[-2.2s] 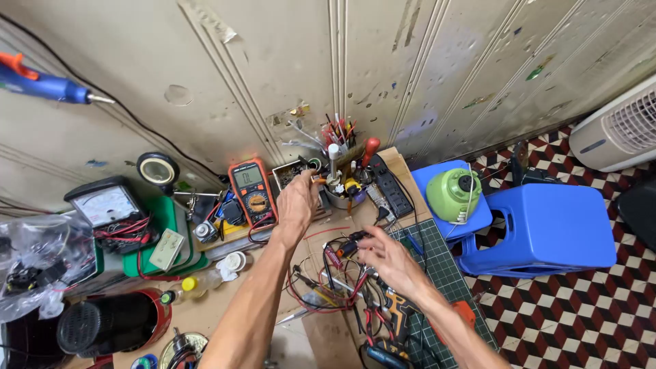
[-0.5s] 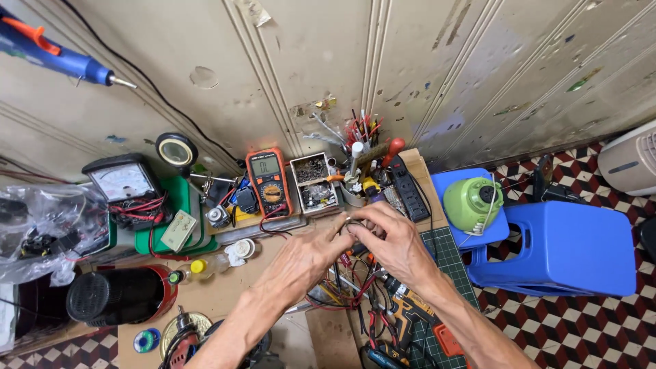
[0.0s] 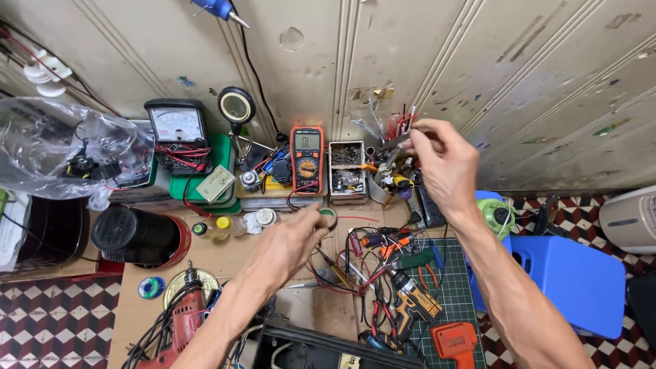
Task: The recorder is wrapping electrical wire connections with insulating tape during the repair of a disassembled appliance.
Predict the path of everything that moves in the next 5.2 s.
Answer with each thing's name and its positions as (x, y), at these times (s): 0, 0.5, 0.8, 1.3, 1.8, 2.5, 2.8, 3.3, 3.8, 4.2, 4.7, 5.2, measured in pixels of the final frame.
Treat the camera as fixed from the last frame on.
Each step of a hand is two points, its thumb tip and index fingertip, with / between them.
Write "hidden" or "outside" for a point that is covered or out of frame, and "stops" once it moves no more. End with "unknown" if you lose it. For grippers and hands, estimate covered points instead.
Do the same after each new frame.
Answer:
black electrical tape roll with green core: (327, 217) (256, 273) (245, 284) (243, 291) (244, 348) outside outside outside outside outside outside outside
thin dark tape roll: (402, 140) (370, 131) (373, 122) hidden hidden hidden hidden hidden hidden hidden hidden hidden
left hand: (321, 233)/(320, 223) (252, 292)/(254, 283) (242, 304)/(243, 294) (243, 313)/(241, 302) outside/(222, 310) outside outside outside outside outside outside outside
right hand: (419, 131)/(416, 125) (367, 130)/(368, 125) (370, 120)/(370, 116) (387, 142)/(384, 132) (300, 361)/(309, 318) outside outside outside outside outside outside outside

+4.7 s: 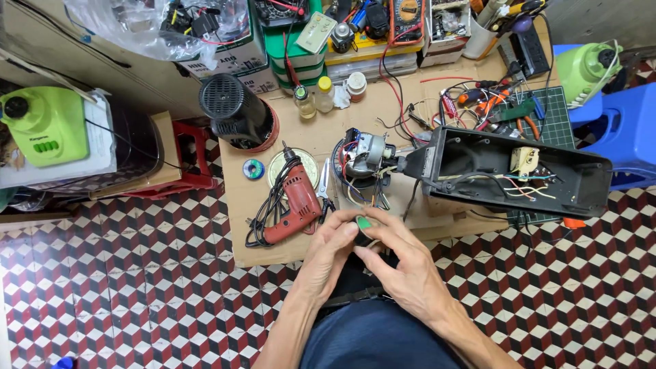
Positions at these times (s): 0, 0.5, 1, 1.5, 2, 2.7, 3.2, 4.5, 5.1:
black electrical tape roll with green core: (362, 228) (371, 234) (393, 228) (405, 223) (397, 217) (400, 215) (397, 214) (390, 214) (386, 208)
left hand: (351, 226)/(362, 214) (354, 227)/(363, 222) (387, 231)/(395, 216) (396, 218)/(398, 203) (392, 214)/(396, 205) (393, 211)/(396, 201) (391, 208)/(396, 201) (384, 224)/(384, 204) (382, 229)/(382, 216)
right hand: (359, 255)/(359, 232) (373, 248)/(375, 230) (397, 249)/(395, 228) (418, 234)/(403, 225) (412, 238)/(402, 226) (412, 232)/(400, 224) (410, 227)/(396, 221) (410, 207)/(399, 226) (392, 211)/(379, 206)

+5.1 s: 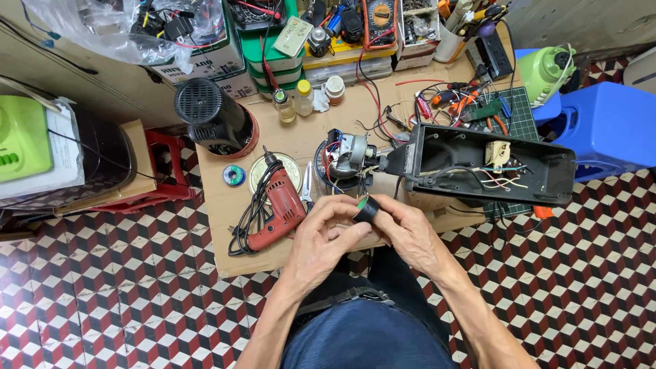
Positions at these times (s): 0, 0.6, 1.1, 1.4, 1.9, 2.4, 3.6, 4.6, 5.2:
black electrical tape roll with green core: (366, 209) (354, 206) (355, 203) (354, 202) (354, 201) (354, 205) (353, 206) (354, 211) (349, 208)
left hand: (363, 230)/(362, 218) (344, 222)/(350, 215) (347, 216)/(354, 215) (345, 212)/(353, 214) (347, 208)/(351, 214) (344, 218)/(350, 217) (345, 216)/(352, 212) (347, 213)/(354, 214) (340, 224)/(345, 217)
right hand: (372, 212)/(359, 208) (364, 206)/(357, 190) (358, 202)/(346, 195) (358, 200)/(344, 194) (360, 202)/(355, 185) (353, 206)/(344, 200) (358, 206)/(349, 184) (361, 210)/(349, 188) (346, 201)/(335, 198)

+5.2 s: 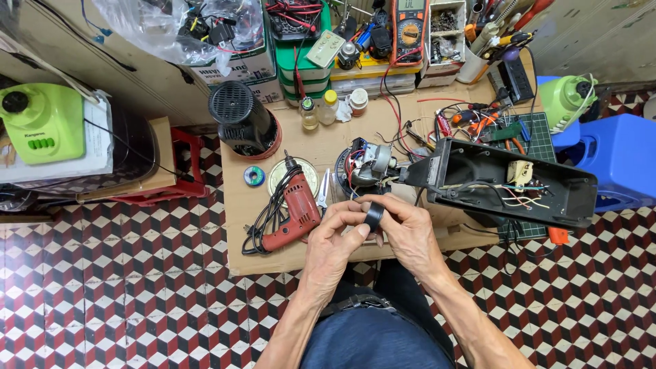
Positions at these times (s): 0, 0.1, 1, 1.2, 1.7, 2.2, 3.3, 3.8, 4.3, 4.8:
black electrical tape roll with green core: (374, 215) (372, 214) (353, 212) (352, 215) (369, 239) (391, 263) (399, 256) (399, 254) (398, 256) (397, 260)
left hand: (365, 230)/(370, 223) (363, 228)/(370, 222) (345, 226)/(354, 221) (342, 225)/(351, 221) (366, 260)/(372, 252) (388, 283)/(392, 270) (396, 274)/(400, 265) (396, 277)/(402, 262) (392, 276)/(401, 263) (400, 283)/(403, 270)
right hand: (371, 209)/(360, 205) (368, 208)/(357, 204) (356, 207)/(344, 202) (353, 211)/(342, 206) (369, 232)/(353, 227) (390, 255)/(375, 245) (397, 249)/(380, 237) (391, 247)/(374, 241) (392, 250)/(373, 245) (394, 252)/(374, 243)

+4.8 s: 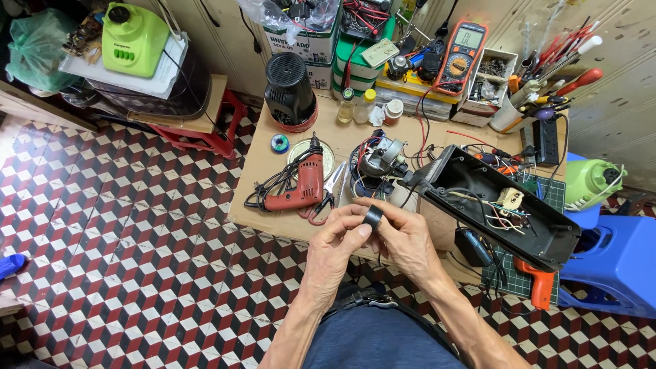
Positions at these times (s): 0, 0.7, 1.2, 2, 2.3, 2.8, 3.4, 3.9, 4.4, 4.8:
black electrical tape roll with green core: (372, 217) (371, 217) (369, 215) (360, 216) (350, 221) (355, 219) (353, 217) (359, 215) (369, 214) (368, 217)
left hand: (366, 229)/(373, 224) (365, 229)/(370, 228) (364, 227)/(370, 230) (355, 227)/(362, 226) (342, 228)/(350, 230) (347, 232)/(356, 223) (345, 224)/(347, 201) (349, 215)/(355, 188) (362, 210)/(374, 198) (364, 209)/(385, 210)
right hand: (373, 213)/(359, 202) (372, 214)/(361, 200) (374, 213)/(363, 198) (363, 216)/(352, 200) (357, 221)/(344, 199) (357, 216)/(345, 199) (361, 228)/(356, 195) (381, 216)/(366, 215) (382, 222)/(371, 218) (383, 229)/(366, 215)

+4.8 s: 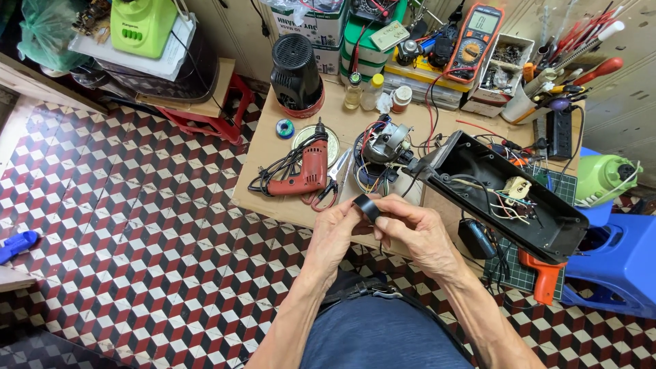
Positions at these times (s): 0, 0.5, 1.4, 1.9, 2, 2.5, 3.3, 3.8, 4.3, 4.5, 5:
black electrical tape roll with green core: (366, 208) (365, 208) (371, 205) (375, 204) (376, 205) (374, 208) (381, 211) stops
left hand: (362, 200)/(383, 201) (361, 204)/(380, 213) (364, 204)/(364, 201) (368, 206)/(365, 195) (368, 208)/(368, 189) (364, 208)/(369, 201) (371, 208)/(375, 196) (373, 212)/(378, 196) (374, 207)/(379, 197) (373, 211)/(380, 202) (371, 212)/(376, 204)
right hand: (380, 221)/(364, 206) (378, 219)/(362, 208) (385, 215)/(371, 206) (388, 213)/(375, 208) (388, 211)/(376, 208) (386, 220)/(373, 210) (396, 220)/(381, 215) (399, 217)/(386, 219) (394, 220)/(381, 218) (393, 221)/(381, 215) (394, 226)/(378, 216)

